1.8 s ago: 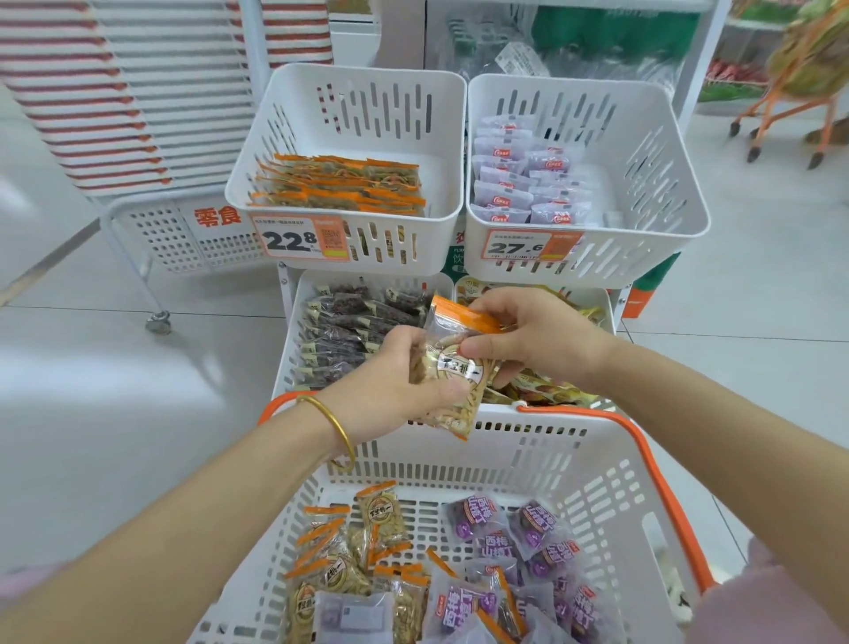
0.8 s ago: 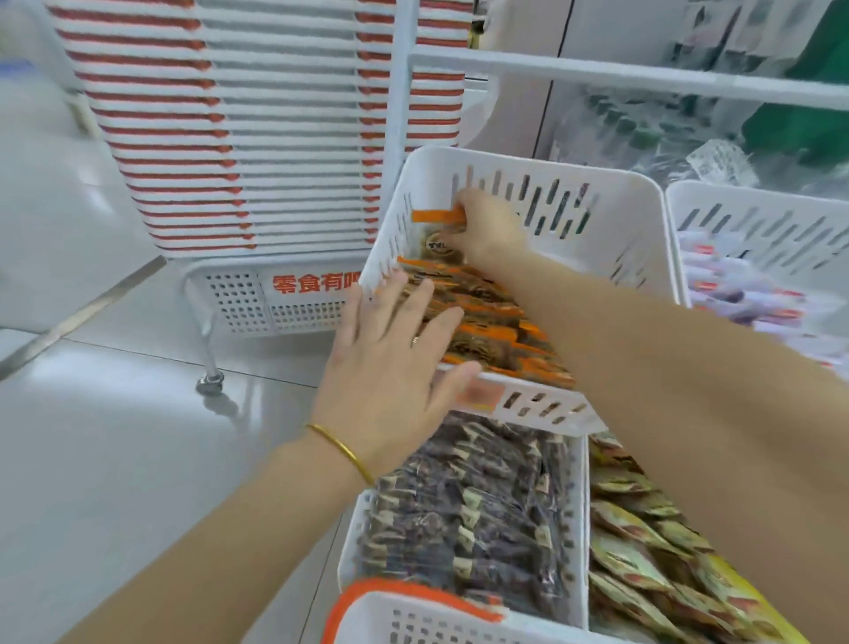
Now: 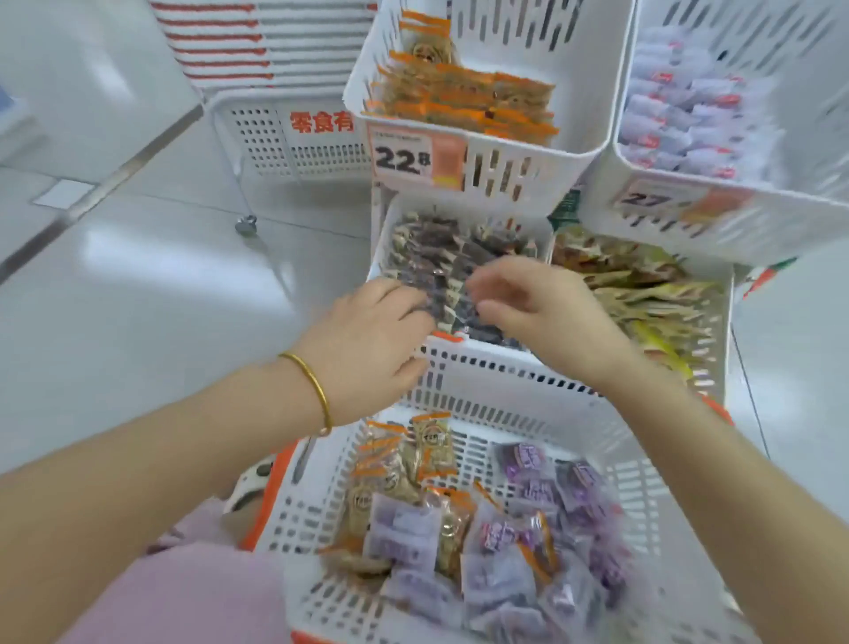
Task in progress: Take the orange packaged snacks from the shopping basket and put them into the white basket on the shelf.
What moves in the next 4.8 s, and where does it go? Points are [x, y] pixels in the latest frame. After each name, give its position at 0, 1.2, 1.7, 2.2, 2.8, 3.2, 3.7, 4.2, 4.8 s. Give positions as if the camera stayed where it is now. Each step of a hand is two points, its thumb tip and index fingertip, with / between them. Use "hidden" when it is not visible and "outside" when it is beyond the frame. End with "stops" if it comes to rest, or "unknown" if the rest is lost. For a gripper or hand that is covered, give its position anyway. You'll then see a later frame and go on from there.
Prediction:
orange-edged snack packets: [432, 445] [431, 441] [451, 427] [474, 414] [480, 275] [501, 2] [471, 59] [464, 18] hidden
left hand: [421, 361]/[404, 346] [364, 466]/[372, 433] [430, 400]/[416, 409] [486, 396]/[441, 340] [477, 314]/[465, 250] [469, 115]/[440, 87] [458, 128]/[433, 131] [436, 206]/[416, 192] [349, 465]/[358, 412]
right hand: [479, 301]/[463, 284] [435, 435]/[450, 452] [459, 436]/[461, 424] [471, 411]/[485, 394] [482, 269]/[480, 260] outside [471, 57]/[467, 49] [517, 91]/[480, 31] [400, 456]/[413, 433]

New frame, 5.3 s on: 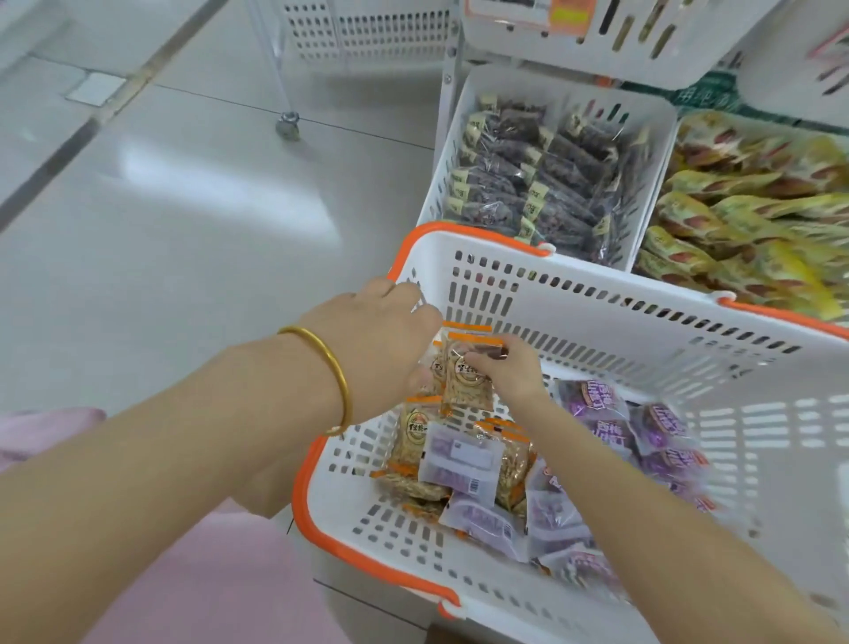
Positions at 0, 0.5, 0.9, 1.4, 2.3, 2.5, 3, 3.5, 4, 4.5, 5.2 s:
orange-edged snack packets: [464, 369] [564, 312] [634, 282] [686, 141] outside outside stops
orange-edged snack packets: hidden [520, 462] [520, 462] [520, 462] [520, 462] [520, 462] [520, 462] [517, 467] [594, 356] [628, 349] [649, 331]
left hand: [435, 356]/[439, 307] [552, 277]/[529, 288] [619, 230]/[618, 248] [731, 188]/outside outside outside [531, 376]/[523, 334] [523, 389]/[525, 357] [589, 398]/[561, 317] [589, 368]/[574, 303] [645, 360]/[628, 304]
right hand: [465, 351]/[474, 352] [594, 288]/[582, 276] [692, 248]/[661, 260] [722, 117]/[712, 40] outside outside [603, 348]/[570, 339] [510, 444]/[533, 455] [582, 339]/[604, 358] [658, 313]/[704, 331] [647, 289]/[682, 281]

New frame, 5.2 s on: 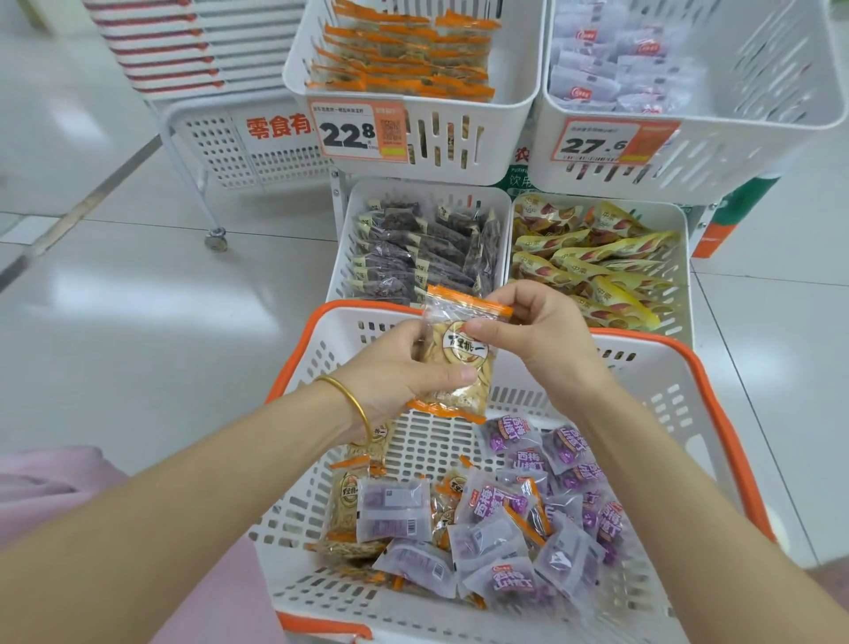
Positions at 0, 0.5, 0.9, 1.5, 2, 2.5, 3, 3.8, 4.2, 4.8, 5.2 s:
orange-edged snack packets: [458, 353] [456, 238] outside outside outside stops
orange-edged snack packets: [375, 438] [375, 438] [375, 438] [375, 438] [375, 438] [375, 438] [359, 439] [391, 353] [423, 316] [430, 171] outside
left hand: [475, 377]/[466, 339] [464, 283]/[436, 184] [396, 71]/[376, 27] [386, 44]/[384, 75] [356, 89]/[356, 108] [310, 373]/[310, 359] [292, 385]/[303, 369] [377, 368]/[354, 330] [417, 353]/[402, 294] [440, 221]/[410, 160] [409, 47]/[388, 13]
right hand: [461, 325]/[480, 315] [457, 238]/[445, 209] outside [366, 7]/[377, 5] outside [388, 393]/[382, 388] [351, 424]/[364, 410] [409, 342]/[416, 338] [420, 317]/[430, 303] [425, 193]/[421, 165] outside

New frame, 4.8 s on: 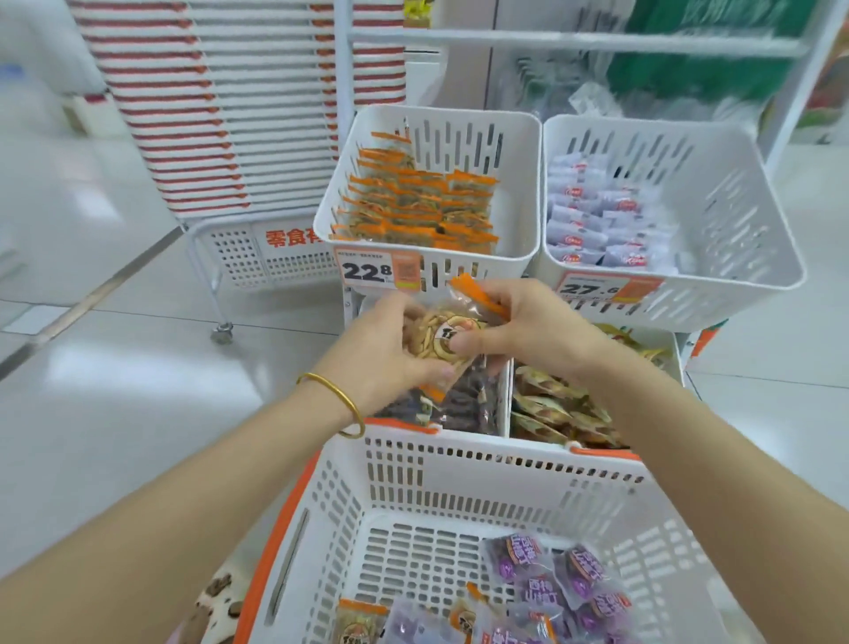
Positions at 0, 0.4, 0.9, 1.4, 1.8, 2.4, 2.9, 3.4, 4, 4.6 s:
orange-edged snack packets: [454, 337] [444, 116] [422, 150] [427, 163] hidden hidden hidden hidden hidden hidden
orange-edged snack packets: [357, 624] [357, 624] [357, 624] [357, 624] [357, 624] outside outside [425, 517] [473, 473] [469, 483]
left hand: [459, 369]/[430, 309] [426, 203]/[408, 174] [425, 196]/[411, 198] [389, 419]/[390, 399] [360, 556]/[366, 514] [332, 563]/[340, 519] [348, 549]/[352, 509] [400, 466]/[374, 482] [432, 456]/[432, 438] [444, 433]/[445, 439]
right hand: [446, 348]/[442, 322] [456, 123]/[453, 106] [421, 153]/[428, 152] [439, 392]/[410, 378] [375, 578]/[365, 565] outside outside [435, 495]/[437, 497] [519, 457]/[509, 426] [493, 451]/[500, 446]

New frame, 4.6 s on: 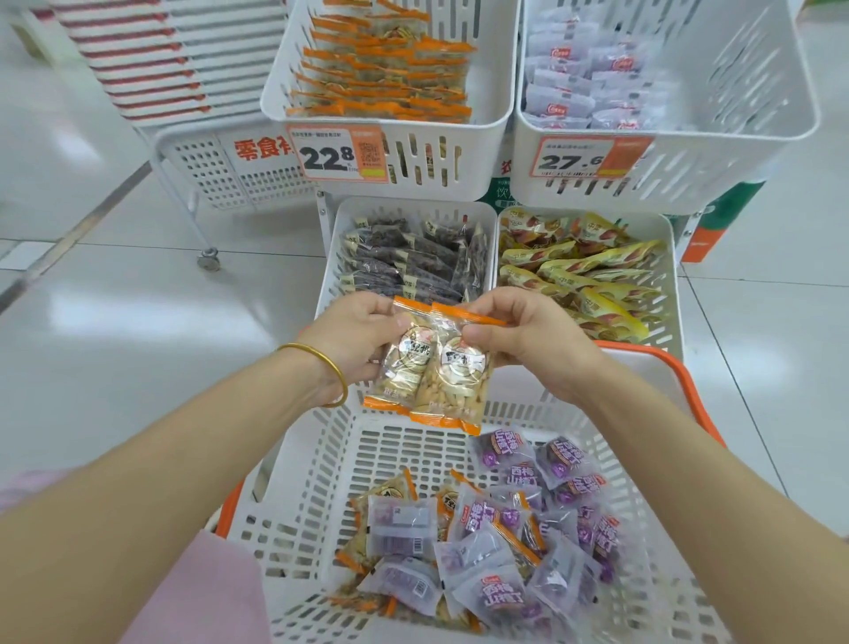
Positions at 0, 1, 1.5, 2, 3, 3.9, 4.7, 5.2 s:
orange-edged snack packets: [434, 365] [454, 88] [433, 38] [429, 25] hidden hidden hidden hidden
orange-edged snack packets: hidden hidden hidden hidden [409, 486] [415, 435] [465, 398] [461, 364]
left hand: [410, 321]/[410, 326] [457, 124]/[391, 10] [405, 84]/[394, 47] [399, 82]/[388, 57] [323, 482]/[329, 443] [352, 432]/[353, 383] [461, 343]/[464, 356] [472, 395]/[462, 347]
right hand: [458, 334]/[463, 327] [452, 84]/[456, 63] [459, 29]/[442, 28] [446, 13]/[437, 19] [412, 473]/[439, 462] [408, 405]/[424, 411] [463, 274]/[479, 295] [481, 243]/[473, 270]

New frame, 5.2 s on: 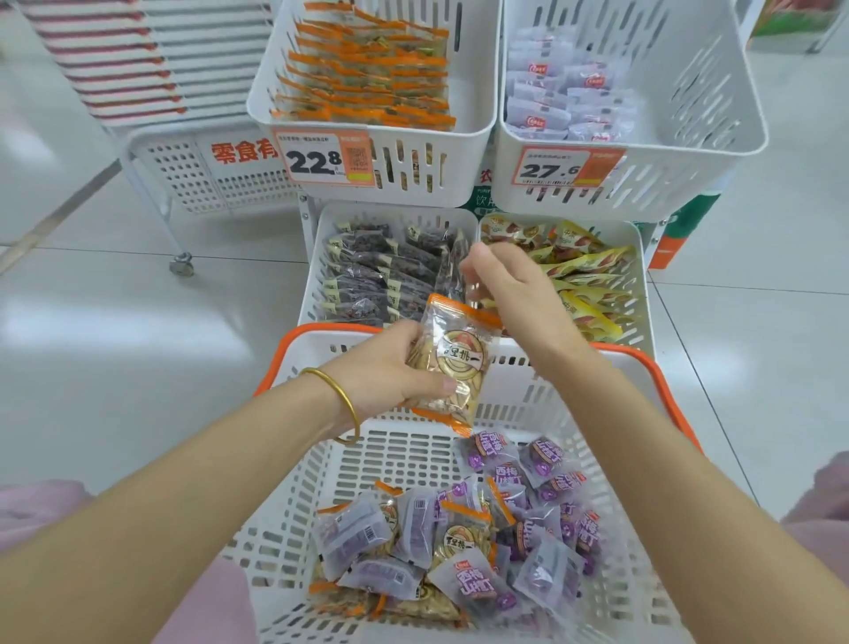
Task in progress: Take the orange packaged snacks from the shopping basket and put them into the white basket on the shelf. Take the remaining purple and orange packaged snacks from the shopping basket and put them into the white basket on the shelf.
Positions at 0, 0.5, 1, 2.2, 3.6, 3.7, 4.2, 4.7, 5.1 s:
orange-edged snack packets: [452, 363] [444, 196] [454, 44] [453, 97] hidden hidden hidden hidden hidden
purple snack packet: [418, 526] [418, 526] [418, 526] [418, 526] [404, 493] [393, 469] [403, 469] [426, 452] [428, 448]
purple snack packet: [472, 584] [472, 584] [472, 584] [472, 584] [472, 584] [472, 584] [477, 581] [504, 446] [503, 453]
left hand: [465, 392]/[451, 346] [449, 229]/[414, 124] [445, 127]/[445, 120] [393, 205]/[404, 188] [372, 500]/[366, 464] [402, 499]/[380, 450] [428, 476]/[414, 460] [424, 470]/[424, 444] [424, 437]/[411, 435]
right hand: [470, 245]/[462, 271] [443, 211]/[439, 185] [467, 22]/[486, 0] [466, 176]/[448, 171] [419, 471]/[434, 461] [406, 451]/[424, 439] [459, 546]/[484, 542] [505, 424]/[509, 427] [488, 408]/[519, 420]

